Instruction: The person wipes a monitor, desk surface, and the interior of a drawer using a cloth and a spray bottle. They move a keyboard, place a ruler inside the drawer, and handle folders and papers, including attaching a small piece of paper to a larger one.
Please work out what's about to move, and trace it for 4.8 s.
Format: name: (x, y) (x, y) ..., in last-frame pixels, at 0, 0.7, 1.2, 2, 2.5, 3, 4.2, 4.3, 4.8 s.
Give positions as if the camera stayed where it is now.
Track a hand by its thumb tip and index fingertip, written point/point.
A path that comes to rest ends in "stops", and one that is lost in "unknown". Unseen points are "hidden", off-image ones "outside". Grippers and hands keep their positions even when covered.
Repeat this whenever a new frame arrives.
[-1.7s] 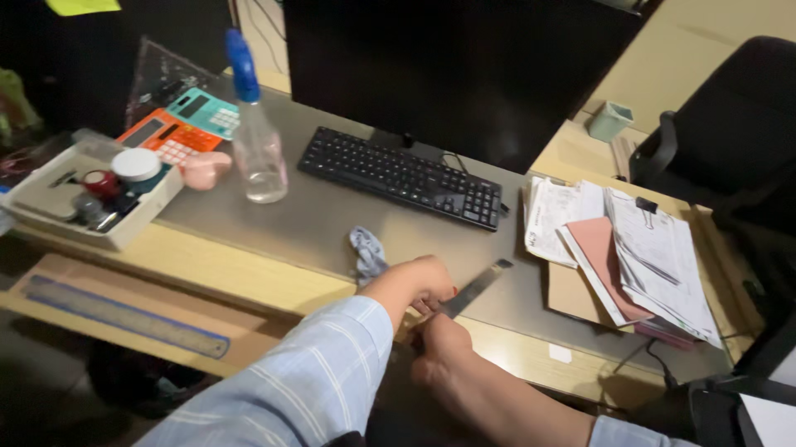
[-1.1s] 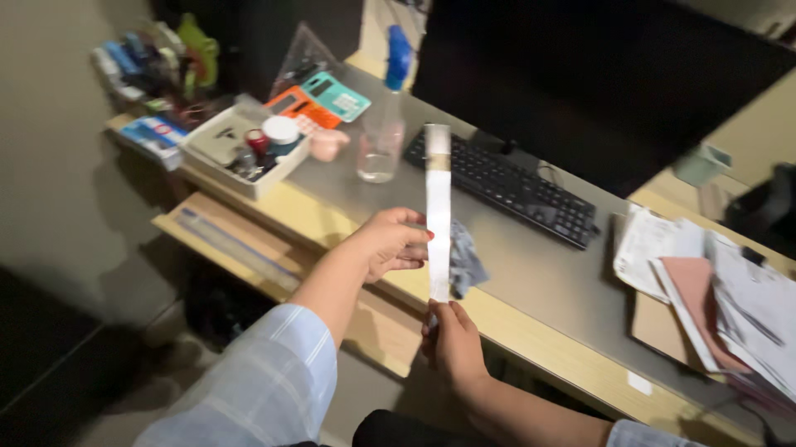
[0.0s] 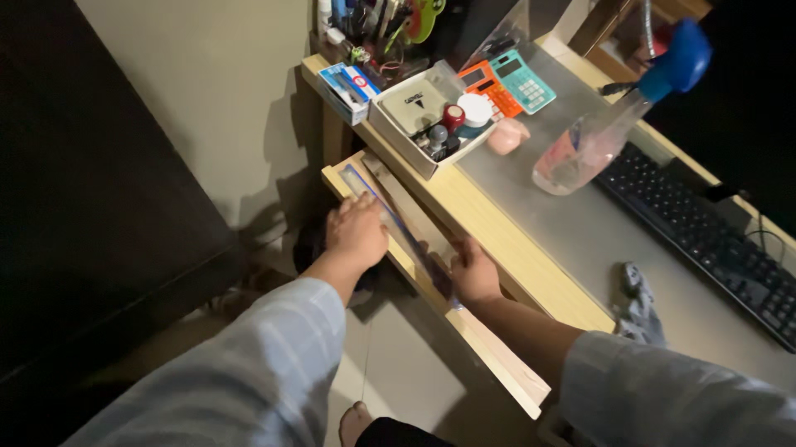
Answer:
steel ruler: (408, 214) (397, 225) (394, 227) (390, 221) (389, 232) stops
blue-edged clear ruler: (398, 231) (389, 236) (389, 239) (385, 232) (381, 246) stops
left hand: (383, 226)/(377, 198) (389, 236)/(386, 210) (391, 240)/(389, 214) (396, 243)/(384, 211) (528, 267)/(532, 237) (756, 359)/(761, 358) outside outside outside
right hand: (456, 258)/(455, 245) (451, 283)/(436, 250) (439, 285)/(431, 260) (435, 282)/(430, 259) (578, 332)/(584, 295) outside outside outside outside

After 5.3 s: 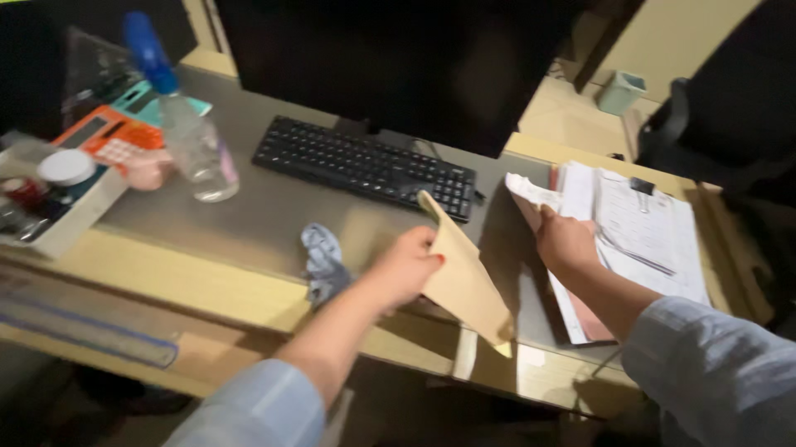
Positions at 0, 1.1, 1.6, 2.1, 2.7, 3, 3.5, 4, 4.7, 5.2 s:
blue-grey cloth: (323, 263) (347, 251) (261, 254) (243, 245) (244, 250) (372, 216) (276, 268) (357, 222) (331, 202) (381, 229)
tan notebook: (465, 278) (279, 300) (312, 265) (303, 270) (313, 264) (305, 268) (313, 250) (315, 248) (312, 253) (323, 252)
white receipt papers: (532, 199) (506, 218) stops
left hand: (444, 257)/(449, 247) (219, 312)/(230, 310) (260, 308)/(268, 281) (252, 298)/(259, 288) (261, 296)/(266, 293) (264, 296)/(272, 286) (259, 257)/(255, 228) (279, 281)/(267, 254) (292, 294)/(268, 259) (293, 292)/(266, 258)
right hand: (544, 226)/(545, 217) (361, 231)/(370, 226) (255, 286)/(246, 254) (250, 275)/(233, 251) (261, 277)/(237, 258) (375, 220)/(364, 210) (281, 305)/(260, 270) (361, 236)/(354, 222) (326, 224)/(328, 207) (389, 241)/(391, 220)

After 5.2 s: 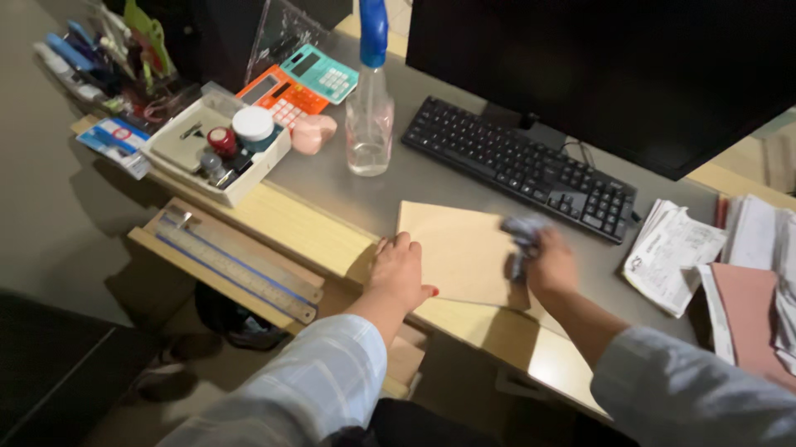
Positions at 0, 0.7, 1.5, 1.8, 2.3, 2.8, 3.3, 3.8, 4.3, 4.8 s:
blue-grey cloth: (522, 241) (577, 288) (561, 214) (606, 200) (608, 235) (560, 310) (575, 279) (469, 227) (613, 247) (597, 286)
tan notebook: (463, 255) (460, 262) (483, 236) (467, 232) (508, 209) (474, 265) (509, 245) (539, 223) (484, 213) (436, 239)
left hand: (436, 291)/(412, 251) (418, 244)/(404, 235) (478, 204)/(482, 181) (478, 196)/(480, 173) (509, 174)/(517, 155) (424, 250)/(403, 217) (456, 246)/(457, 233) (458, 235)/(460, 217) (433, 207)/(439, 193) (354, 223)/(370, 202)
right hand: (530, 256)/(533, 234) (553, 302)/(552, 272) (567, 230)/(569, 204) (624, 209)/(627, 189) (615, 256)/(617, 232) (546, 272)/(539, 280) (577, 247)/(560, 264) (489, 241)/(471, 204) (603, 268)/(615, 246) (478, 253)/(437, 288)

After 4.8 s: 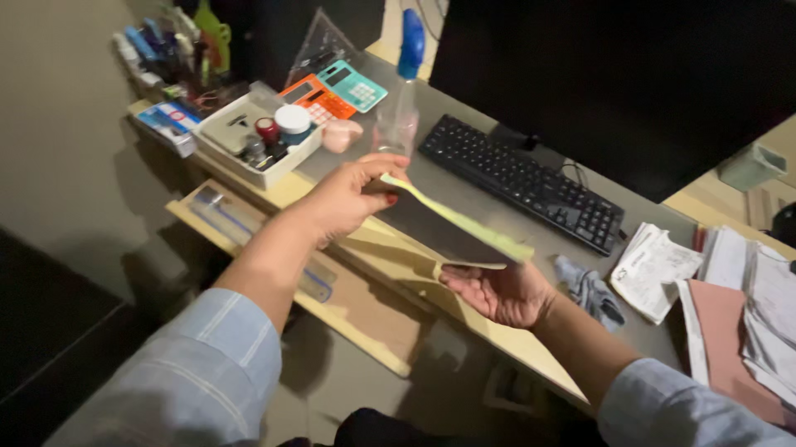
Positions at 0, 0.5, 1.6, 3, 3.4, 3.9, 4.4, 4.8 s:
tan notebook: (453, 228) (355, 329) (378, 306) (385, 325) stops
pink booklet with white edge: (724, 338) (724, 338) (724, 338) (724, 338) (724, 338) (710, 329) (712, 329) (708, 320)
left hand: (389, 202)/(406, 185) (278, 294)/(296, 284) (335, 264)/(335, 259) (357, 253)/(354, 252) (461, 242)/(461, 238) (632, 274)/(634, 276) (689, 287)/(678, 276) (683, 286)/(687, 278)
right hand: (488, 242)/(451, 271) (413, 353)/(398, 345) (426, 314)/(429, 309) (432, 329)/(434, 332) (550, 280)/(546, 286) (712, 369)/(740, 396) (711, 381)/(734, 417) (718, 375)/(745, 404)

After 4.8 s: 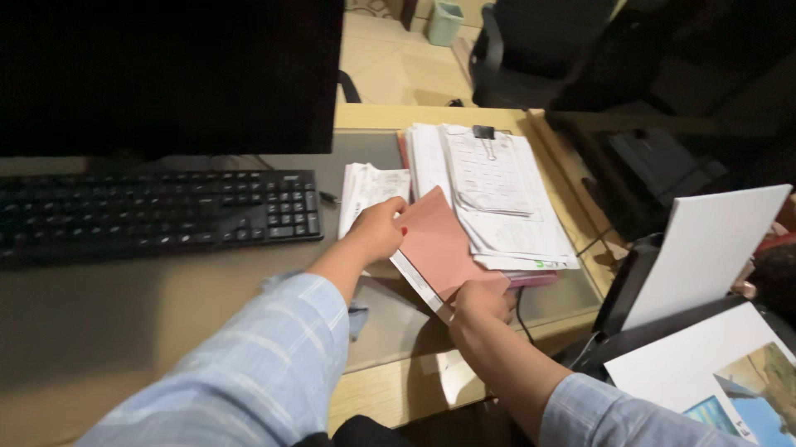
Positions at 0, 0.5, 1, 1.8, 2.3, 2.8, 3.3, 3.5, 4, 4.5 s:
pink booklet with white edge: (438, 252) (337, 286) outside outside outside outside outside stops
white receipt papers: (371, 194) (371, 194) (371, 194) (371, 194) (371, 194) (371, 194) (371, 194) (371, 194) (371, 194) (404, 196)
left hand: (403, 231)/(404, 218) (275, 267)/(279, 250) outside outside outside outside outside outside (201, 296)/(205, 297) (293, 277)/(293, 276)
right hand: (472, 290)/(502, 296) (422, 268)/(408, 273) outside outside outside/(199, 434) (205, 442)/(214, 437) outside outside (398, 258)/(406, 259) (408, 236)/(412, 241)

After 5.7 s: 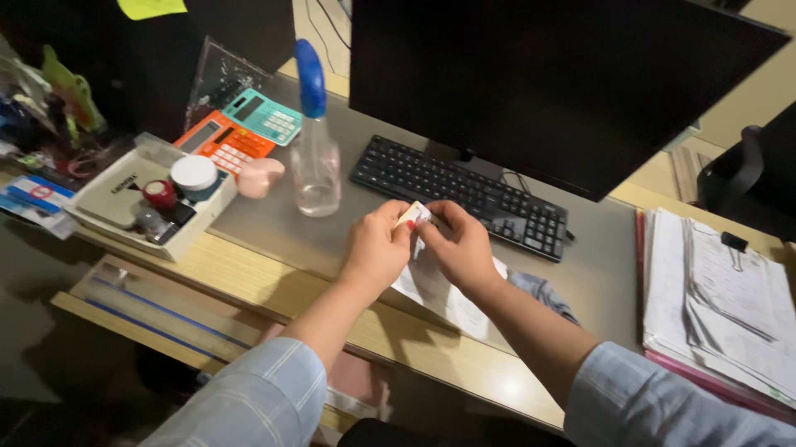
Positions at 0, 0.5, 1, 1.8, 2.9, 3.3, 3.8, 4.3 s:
white receipt papers: (448, 281) (395, 290) (385, 274) (376, 268) stops
left hand: (407, 221)/(411, 208) (356, 229)/(363, 222) (337, 236)/(337, 229) (325, 231)/(328, 227) (310, 231)/(319, 228) (327, 231)/(324, 230) stops
right hand: (420, 225)/(421, 215) (373, 234)/(373, 229) (427, 244)/(420, 244) (414, 237)/(408, 231) (413, 253)/(412, 253) stops

